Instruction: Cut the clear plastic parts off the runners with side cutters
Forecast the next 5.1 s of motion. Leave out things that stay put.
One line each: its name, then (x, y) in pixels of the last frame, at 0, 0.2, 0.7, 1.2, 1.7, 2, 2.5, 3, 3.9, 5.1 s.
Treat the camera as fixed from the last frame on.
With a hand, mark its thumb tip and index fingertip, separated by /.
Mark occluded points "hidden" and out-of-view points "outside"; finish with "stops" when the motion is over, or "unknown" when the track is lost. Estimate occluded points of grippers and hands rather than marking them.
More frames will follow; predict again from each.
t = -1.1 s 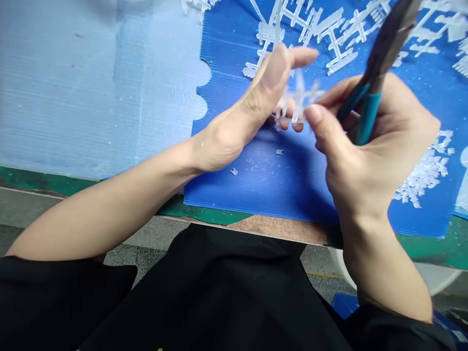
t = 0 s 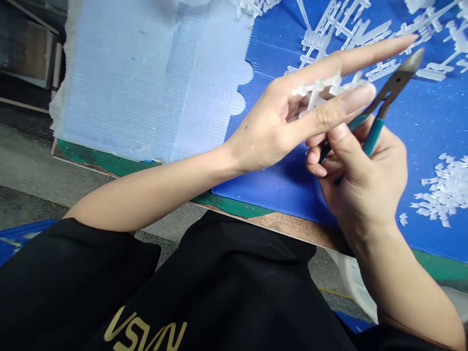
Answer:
side cutters with teal handles: (385, 99) (412, 90) (310, 148) (308, 146) (306, 148) (306, 150) (305, 158) (309, 145) (323, 137) (327, 138)
clear plastic runner: (322, 90) (306, 42) (310, 85) (325, 94) (325, 106) (301, 123) (297, 129) (313, 115) (311, 116) (316, 112)
left hand: (392, 82)/(418, 65) (379, 14)/(410, 27) unknown
right hand: (327, 118)/(327, 131) (350, 118)/(336, 123) (314, 156)/(293, 179) (317, 153)/(310, 194) (316, 157)/(313, 197) (313, 158)/(315, 201) (307, 167)/(322, 211) (315, 150)/(315, 192) (338, 145)/(318, 190) (325, 132)/(313, 165)

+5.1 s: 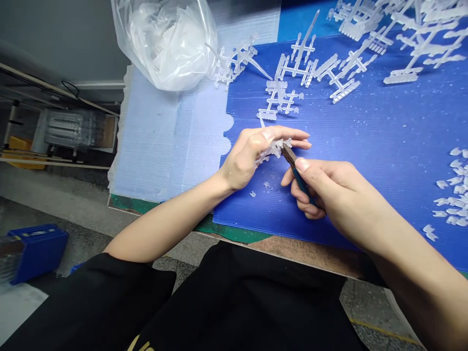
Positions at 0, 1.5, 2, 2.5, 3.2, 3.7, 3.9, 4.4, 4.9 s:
side cutters with teal handles: (294, 165) hidden hidden hidden (309, 147) (265, 184) (255, 191) stops
clear plastic runner: (223, 66) (223, 66) (224, 66) (281, 161) (263, 167) (249, 146) (259, 153) (260, 161) (265, 163)
left hand: (273, 127)/(311, 139) (207, 67)/(202, 68) (223, 60)/(223, 64) (242, 101)/(253, 127) (252, 161)/(302, 131) (219, 104)/(278, 118) (229, 114)/(288, 130) (223, 123)/(293, 141) (240, 138)/(294, 143)

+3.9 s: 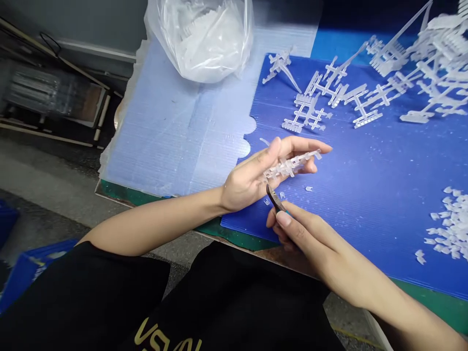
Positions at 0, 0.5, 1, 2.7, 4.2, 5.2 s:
side cutters with teal handles: (277, 202) (277, 205) (279, 203) (288, 198) (293, 201) (372, 161)
clear plastic runner: (290, 166) (292, 175) (296, 178) (295, 177) (299, 180) (298, 162)
left hand: (281, 127)/(329, 151) (279, 137)/(333, 163) (296, 155)/(334, 165) (283, 127)/(330, 164) (295, 143)/(335, 173) (287, 118)/(335, 144)
right hand: (278, 217)/(269, 227) (277, 212)/(271, 233) (278, 216)/(276, 235) (288, 211)/(279, 229) (297, 206)/(293, 241) (299, 187)/(312, 167)

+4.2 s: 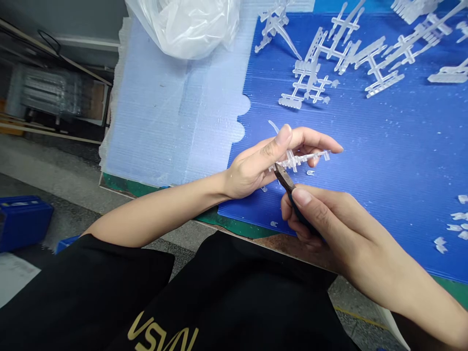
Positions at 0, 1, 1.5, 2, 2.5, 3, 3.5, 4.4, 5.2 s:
side cutters with teal handles: (288, 185) (384, 128) (422, 119) (339, 149) (300, 173) (282, 177) (285, 176) (286, 182) (293, 166)
clear plastic runner: (295, 161) (294, 141) (332, 138) (294, 137) (258, 136) (259, 154) (265, 158) (272, 170) (283, 149)
left hand: (285, 113)/(339, 150) (275, 83)/(339, 115) unknown
right hand: (290, 189)/(289, 229) (295, 169)/(310, 144) (342, 128)/(337, 131) (285, 160)/(301, 169) (298, 173)/(284, 201) (283, 187)/(276, 210) (286, 186)/(284, 212) (289, 189)/(289, 221) (297, 174)/(299, 206)

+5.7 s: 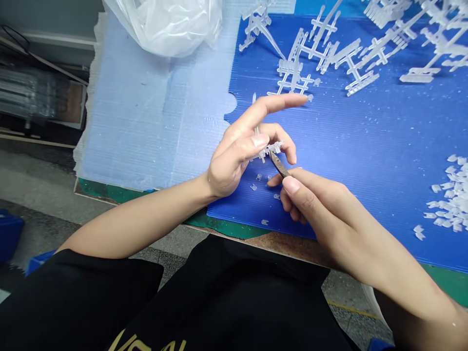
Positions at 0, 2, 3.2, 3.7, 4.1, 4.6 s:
side cutters with teal handles: (280, 167) hidden (460, 319) (341, 293) (338, 297) (323, 294)
small clear plastic part: hidden hidden (345, 276) (316, 312) (313, 313) (309, 321)
left hand: (278, 128)/(304, 102) (283, 168)/(288, 144) (356, 275)/(308, 288) (321, 312)/(281, 330) (311, 309)/(275, 333) (312, 329)/(270, 341)

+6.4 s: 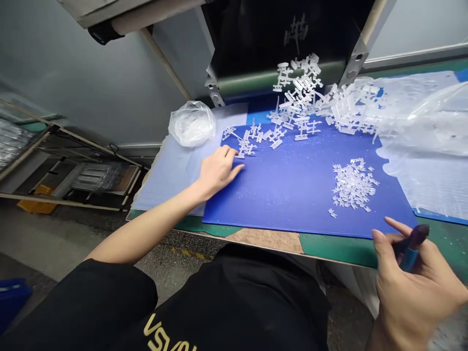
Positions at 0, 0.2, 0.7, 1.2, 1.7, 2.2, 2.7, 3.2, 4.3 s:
side cutters with teal handles: (411, 249) (339, 194) (259, 148) (285, 134) (268, 147) (266, 162) (251, 183) (248, 169) hidden
clear plastic runner: (230, 133) (230, 133) (230, 133) (230, 133) (229, 152) (245, 149) (234, 157) (236, 169) (233, 168)
clear plastic runner: (246, 147) (249, 147) (239, 159) (260, 144) (255, 140) stops
left hand: (245, 166)/(241, 158) (242, 158)/(240, 154) (229, 159)/(235, 159) (224, 138)/(219, 128) (226, 146)/(227, 154) (222, 139)/(236, 135) (214, 139)/(244, 138) (231, 145)/(249, 151) (217, 141)/(247, 153)
right hand: (367, 229)/(375, 216) (311, 196)/(316, 188) (241, 159)/(248, 157) (266, 142)/(275, 143) (246, 157)/(251, 147) (254, 158)/(251, 157) (248, 175)/(233, 169) (236, 172)/(237, 154) unknown

